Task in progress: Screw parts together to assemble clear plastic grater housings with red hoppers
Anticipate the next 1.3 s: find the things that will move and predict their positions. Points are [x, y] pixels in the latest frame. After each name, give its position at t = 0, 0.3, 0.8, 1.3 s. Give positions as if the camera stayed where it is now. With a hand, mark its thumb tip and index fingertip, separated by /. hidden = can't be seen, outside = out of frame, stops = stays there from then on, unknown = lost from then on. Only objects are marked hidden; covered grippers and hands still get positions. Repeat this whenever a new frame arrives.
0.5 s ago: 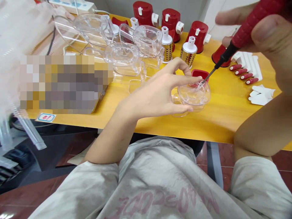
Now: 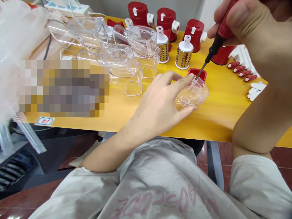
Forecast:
left hand: [195, 107]/[197, 78] [192, 109]/[196, 80] [201, 114]/[200, 68] [183, 37]/[188, 63]

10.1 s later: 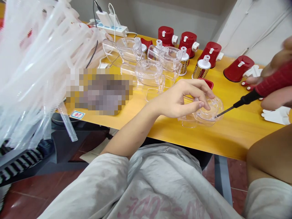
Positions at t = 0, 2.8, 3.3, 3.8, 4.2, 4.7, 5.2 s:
red-handled screwdriver: hidden [228, 97] [225, 91] [234, 91] stops
clear plastic grater housing: [203, 112] [202, 119] [204, 110] [195, 101] [195, 104] [197, 110] [198, 110]
red plastic hopper: [206, 85] [206, 85] [206, 85] [206, 85] [206, 85] [204, 86] [246, 85]
left hand: [207, 109]/[208, 110] [193, 115]/[201, 108] [186, 113]/[189, 99] [184, 108]/[184, 101] [186, 106]/[188, 94] [195, 120]/[191, 99] [195, 121]/[194, 96]

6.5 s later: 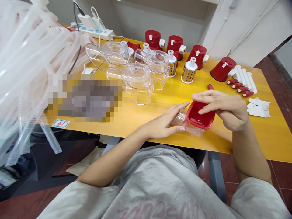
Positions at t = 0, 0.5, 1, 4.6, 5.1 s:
clear plastic grater housing: [188, 123] [186, 112] stops
red plastic hopper: [200, 116] [197, 103] stops
clear plastic grater housing: [136, 78] [136, 78] [136, 78] [154, 105] [154, 104]
left hand: [186, 131]/[191, 104] [183, 131]/[179, 93] [152, 96]/[138, 62] [149, 125]/[159, 96] [149, 126]/[158, 97]
right hand: [215, 110]/[198, 113] [233, 82]/[223, 79] [226, 81]/[222, 83] [171, 59]/[182, 55] [170, 54]/[181, 54]

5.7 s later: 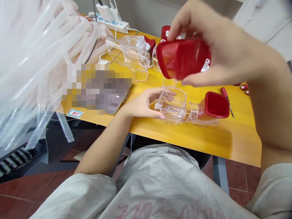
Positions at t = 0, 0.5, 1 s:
clear plastic grater housing: [172, 105] [171, 110] [171, 111]
red plastic hopper: [182, 58] [178, 93] [171, 86]
right hand: [184, 79]/[170, 37] [170, 108]/[157, 91] [187, 96]/[180, 94]

